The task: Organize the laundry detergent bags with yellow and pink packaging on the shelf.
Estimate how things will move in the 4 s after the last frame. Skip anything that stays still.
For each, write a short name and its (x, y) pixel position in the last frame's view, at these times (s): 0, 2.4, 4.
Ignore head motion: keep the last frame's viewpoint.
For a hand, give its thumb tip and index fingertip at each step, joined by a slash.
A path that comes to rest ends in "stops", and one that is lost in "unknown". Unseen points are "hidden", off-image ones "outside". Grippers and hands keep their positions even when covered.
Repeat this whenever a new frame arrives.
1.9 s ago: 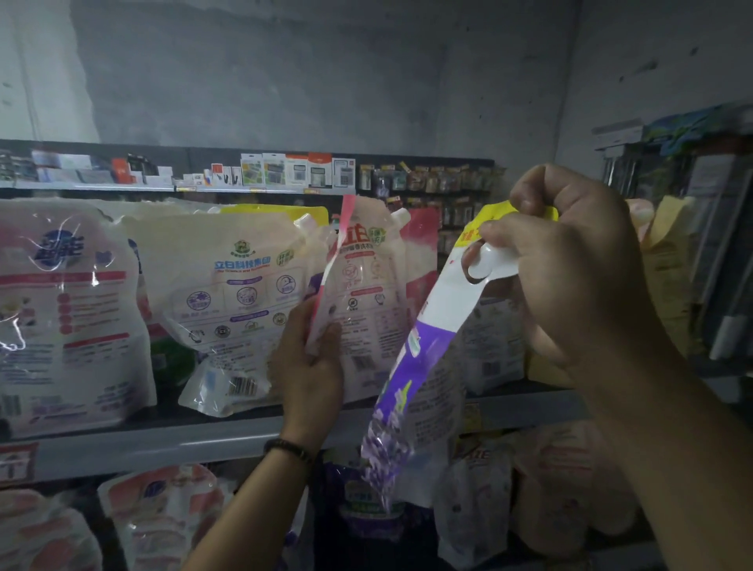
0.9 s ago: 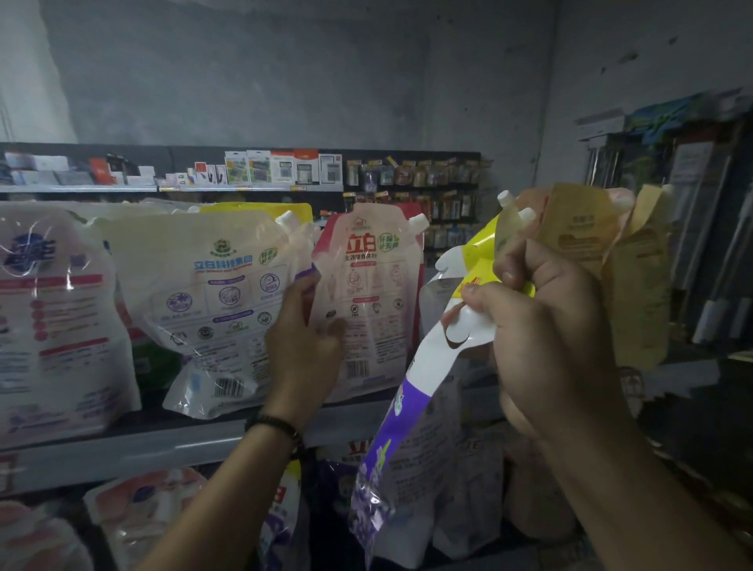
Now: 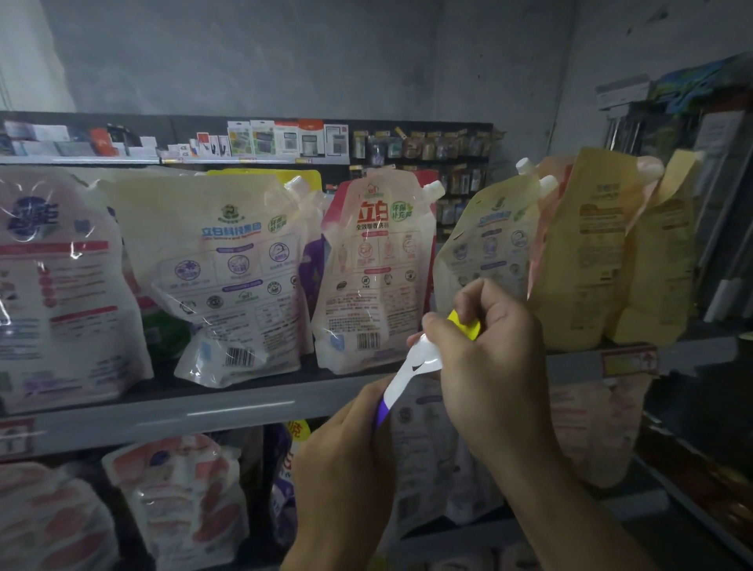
white and purple detergent pouch with yellow top: (418, 441) (383, 480) (382, 472)
left hand: (391, 404)/(398, 388) (352, 479)/(347, 487) (359, 489)/(334, 491)
right hand: (432, 315)/(461, 335) (429, 454)/(421, 454) (443, 462)/(437, 467)

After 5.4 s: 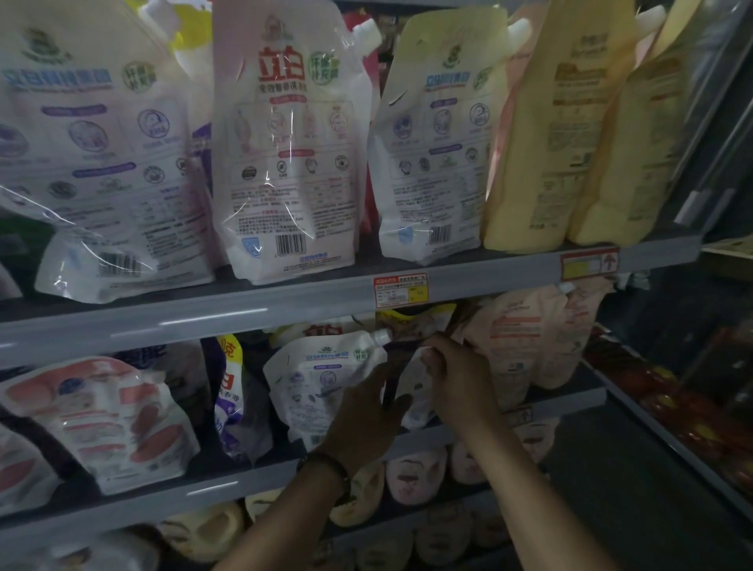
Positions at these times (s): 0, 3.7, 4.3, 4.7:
pink and white Liby detergent pouch: (418, 383) (245, 206) (373, 142) (404, 120)
white and purple detergent pouch with yellow top: (438, 139) (486, 165) (500, 279) (506, 338)
left hand: (405, 394)/(400, 359) (143, 170)/(182, 222) (281, 95)/(303, 127) (346, 88)/(352, 128)
right hand: (434, 349)/(423, 360) outside (571, 118)/(564, 130) (560, 204)/(554, 205)

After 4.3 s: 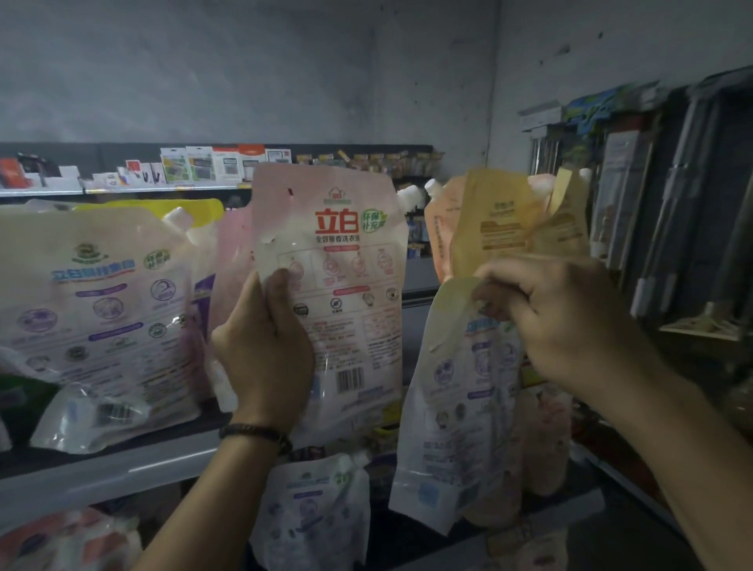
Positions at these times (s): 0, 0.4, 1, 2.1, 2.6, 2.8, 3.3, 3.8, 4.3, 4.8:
pink and white Liby detergent pouch: (339, 300) (363, 277) (393, 282) (381, 280) stops
white and purple detergent pouch with yellow top: (459, 400) (475, 456) (456, 478) (422, 508) (409, 503) (401, 503) (396, 506) (395, 494) (381, 497) (385, 487)
left hand: (266, 277)/(284, 292) (318, 261)/(324, 283) (355, 264)/(356, 284) (416, 527)/(386, 506) (389, 528)/(383, 569) (407, 555)/(397, 565) (434, 553)/(405, 545) (434, 538)/(413, 513) (414, 542)/(387, 540) (439, 539)/(416, 526)
right hand: (481, 286)/(478, 294) (491, 341)/(484, 346) (479, 378)/(468, 377) (446, 419)/(430, 420) (432, 455)/(417, 440) (428, 457)/(413, 446) (429, 472)/(410, 464) (425, 459)/(413, 456) (407, 447)/(393, 441) (429, 455)/(412, 429)

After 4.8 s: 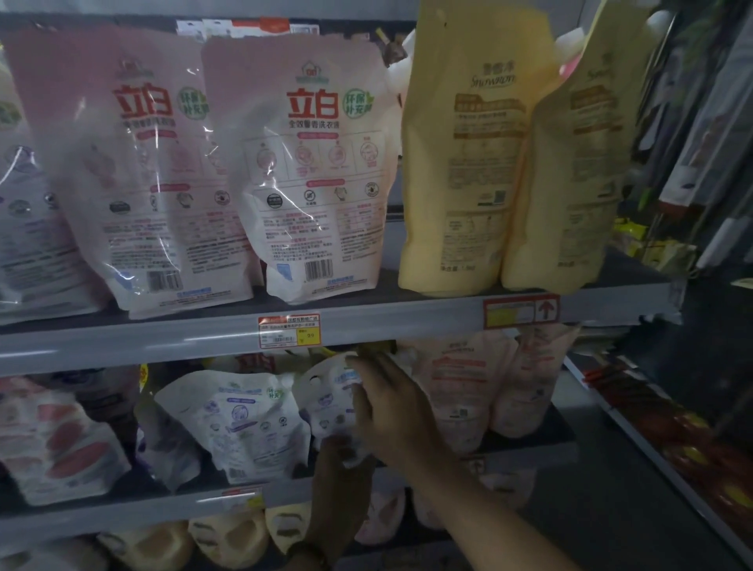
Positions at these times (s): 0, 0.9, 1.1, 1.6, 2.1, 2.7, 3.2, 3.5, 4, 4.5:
white and purple detergent pouch with yellow top: (335, 403) (350, 409) stops
peach pink Snowoma detergent pouch: (532, 380) (532, 380) (532, 380) (532, 380) (538, 378) (540, 377) (560, 380) (590, 386) (671, 409) outside
left hand: (375, 460)/(355, 444) (439, 422)/(428, 393) (455, 421)/(443, 392) (536, 409)/(519, 386) (561, 385)/(537, 356) (551, 385)/(538, 354) (550, 378)/(547, 360) (570, 370)/(557, 359) (692, 423)/(691, 373) outside/(744, 260)
right hand: (359, 384)/(348, 355) (513, 376)/(515, 376) (526, 378)/(529, 374) (575, 353)/(587, 339) (566, 338)/(568, 323) (574, 339)/(578, 336) (601, 351)/(607, 350) (637, 345)/(644, 356) (727, 334)/(736, 345) outside

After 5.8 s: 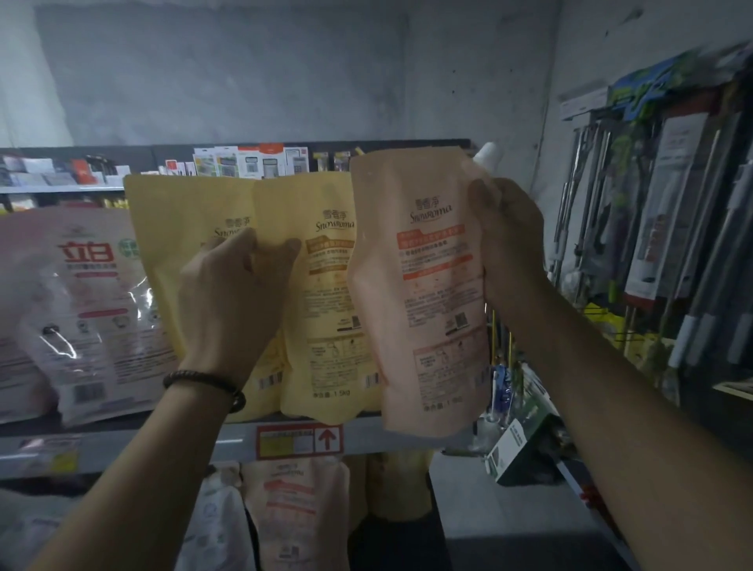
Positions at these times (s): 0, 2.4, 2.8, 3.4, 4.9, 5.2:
peach pink Snowoma detergent pouch: (424, 292) (402, 277) stops
yellow Snowoma detergent pouch: (320, 297) hidden hidden (363, 498) (406, 517) (408, 510)
right hand: (473, 188)/(465, 199) (473, 247)/(492, 241) (437, 336)/(435, 335) (440, 433)/(436, 443) (460, 486)/(448, 475) (461, 480)/(451, 468)

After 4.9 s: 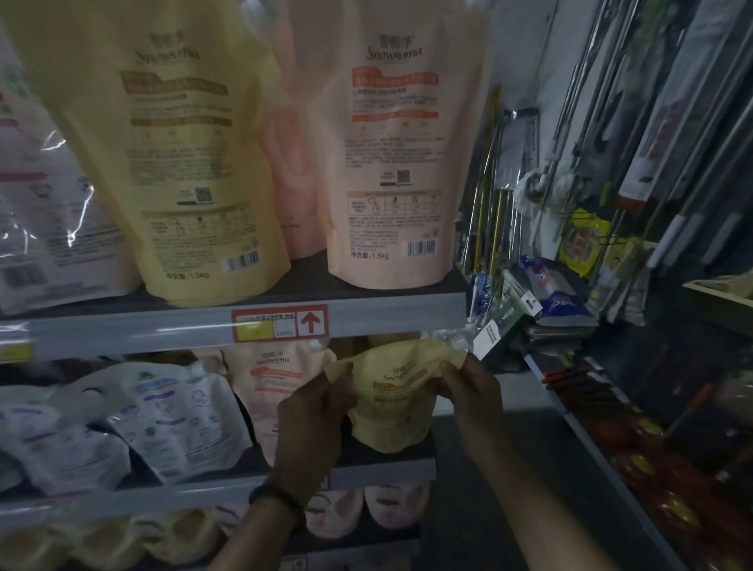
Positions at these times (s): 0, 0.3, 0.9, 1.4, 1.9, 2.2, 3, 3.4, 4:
peach pink Snowoma detergent pouch: (273, 389) (273, 389) (273, 389) (273, 389) (285, 401) (268, 403) (264, 413) (260, 414) (273, 451)
left hand: (345, 381)/(353, 392) (349, 374)/(355, 392) (347, 366)/(355, 373) (326, 378)/(331, 377) (272, 408)/(278, 405) (261, 418)/(261, 405) (239, 423)/(236, 404) (226, 424)/(221, 400) (232, 405)/(239, 406)
right hand: (446, 368)/(435, 359) (447, 364)/(438, 353) (438, 356)/(432, 358) (427, 371)/(448, 368) (332, 403)/(334, 398) (317, 386)/(317, 387) (313, 383)/(313, 383) (316, 387)/(306, 388) (322, 383)/(309, 388)

